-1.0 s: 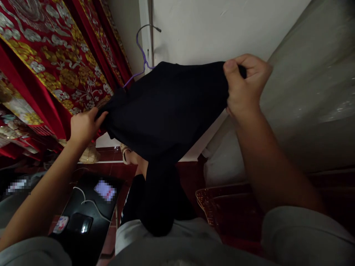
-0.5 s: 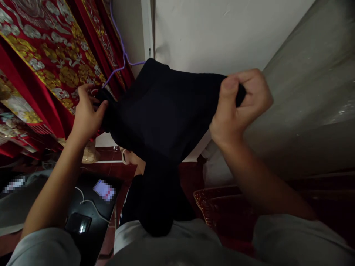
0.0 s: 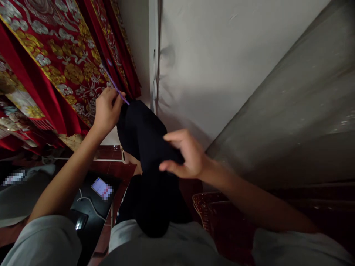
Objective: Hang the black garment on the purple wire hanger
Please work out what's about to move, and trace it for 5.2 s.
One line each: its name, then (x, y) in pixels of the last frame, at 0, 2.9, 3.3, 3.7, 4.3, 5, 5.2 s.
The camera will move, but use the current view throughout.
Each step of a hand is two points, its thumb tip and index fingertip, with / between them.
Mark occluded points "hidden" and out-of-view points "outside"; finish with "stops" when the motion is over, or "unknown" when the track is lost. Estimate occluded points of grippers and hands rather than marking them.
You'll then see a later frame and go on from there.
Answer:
black garment: (147, 151) (150, 130) (153, 138) (155, 140) (155, 141) (157, 143) (159, 141)
purple wire hanger: (119, 92) (161, 81) stops
left hand: (124, 92)/(122, 102) (160, 149)/(169, 147) (153, 158)/(153, 152) (157, 155)/(157, 153) (160, 158)/(158, 161) (172, 174)/(172, 175) (177, 177)/(179, 175)
right hand: (162, 169)/(159, 147) (156, 143)/(159, 153) (158, 150)/(162, 162) (156, 154)/(156, 159) (161, 152)/(159, 159) (163, 116)/(160, 122) (160, 99)/(160, 109)

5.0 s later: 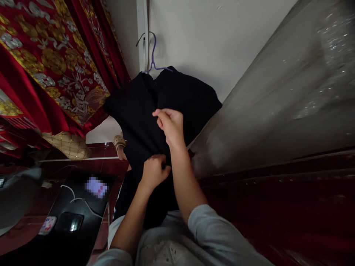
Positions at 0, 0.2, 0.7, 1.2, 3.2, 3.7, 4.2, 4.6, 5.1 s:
black garment: (151, 137) (153, 134) (155, 140) (146, 144) (151, 153) (149, 155) (153, 152) (150, 153) (148, 152)
left hand: (166, 166)/(166, 167) (171, 168)/(172, 166) (163, 93)/(161, 94) (91, 109)/(94, 113) (112, 135)/(111, 137) unknown
right hand: (155, 109)/(153, 115) (152, 90)/(152, 102) (165, 90)/(165, 102) (160, 131)/(160, 138) (175, 99)/(183, 105) (175, 100)/(182, 108) (177, 99)/(188, 107) (177, 101)/(186, 107) (175, 103)/(181, 109)

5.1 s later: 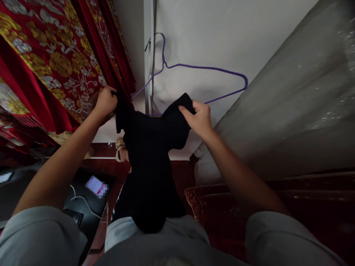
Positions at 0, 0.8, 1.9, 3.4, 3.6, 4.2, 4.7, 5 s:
black garment: (149, 155) (149, 156) (149, 153) (163, 133) (166, 130) (171, 132) (156, 145) (142, 167)
purple wire hanger: (168, 74) (166, 77) (162, 77) (158, 66) (154, 65) (159, 64) (126, 82) (119, 124)
left hand: (114, 97)/(118, 94) (117, 103)/(120, 104) (140, 86)/(146, 81) (138, 83)/(139, 82) (138, 84)/(138, 82) (123, 95)/(123, 99) (131, 83)/(136, 90) (124, 148)/(121, 146)
right hand: (179, 108)/(185, 114) (176, 110)/(182, 115) (171, 110)/(175, 115) unknown

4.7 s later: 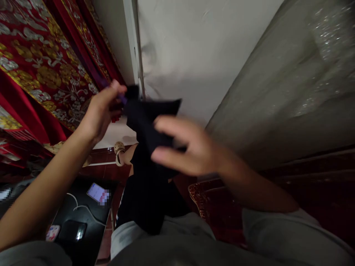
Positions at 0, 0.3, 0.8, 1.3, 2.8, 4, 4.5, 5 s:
black garment: (149, 148) (137, 171) (144, 143) (158, 140) (149, 144) (148, 148) (142, 155) (151, 180)
purple wire hanger: (114, 90) (110, 131) (116, 77) (140, 75) (129, 91) stops
left hand: (119, 90)/(125, 97) (118, 153)/(115, 152) (95, 113)/(93, 101) (149, 142)/(150, 136) (147, 164)/(144, 159) (149, 106)/(149, 110) (99, 142)/(105, 144) (147, 142)/(149, 140)
right hand: (152, 151)/(152, 138) (153, 129)/(154, 123) (190, 60)/(175, 69) (229, 73)/(208, 74) (146, 160)/(150, 168) (148, 106)/(151, 116) (147, 146)/(150, 153) (142, 161)/(141, 147)

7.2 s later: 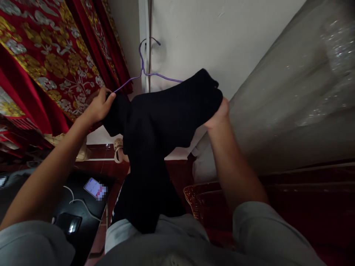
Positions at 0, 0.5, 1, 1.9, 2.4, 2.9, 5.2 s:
black garment: (150, 137) (153, 136) (151, 136) (134, 176) (147, 136) (144, 137) (136, 145)
purple wire hanger: (143, 75) (144, 76) (145, 76) (130, 118) (159, 51) (163, 55) (150, 73)
left hand: (118, 93)/(114, 94) (121, 91)/(121, 91) (125, 95)/(127, 90) (156, 119)/(163, 108) (118, 132)/(121, 129) (113, 140)/(118, 138) unknown

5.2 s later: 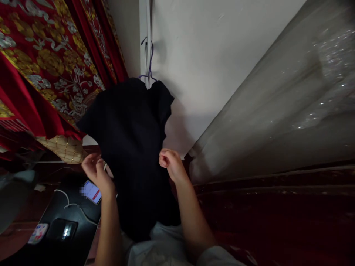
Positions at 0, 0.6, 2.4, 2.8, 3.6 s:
black garment: (136, 148) (158, 141) (153, 148) (153, 157) (151, 183)
right hand: (160, 153)/(163, 160) (157, 154)/(154, 161) (150, 139)/(153, 146) (159, 152)/(160, 160) (161, 166)/(160, 158)

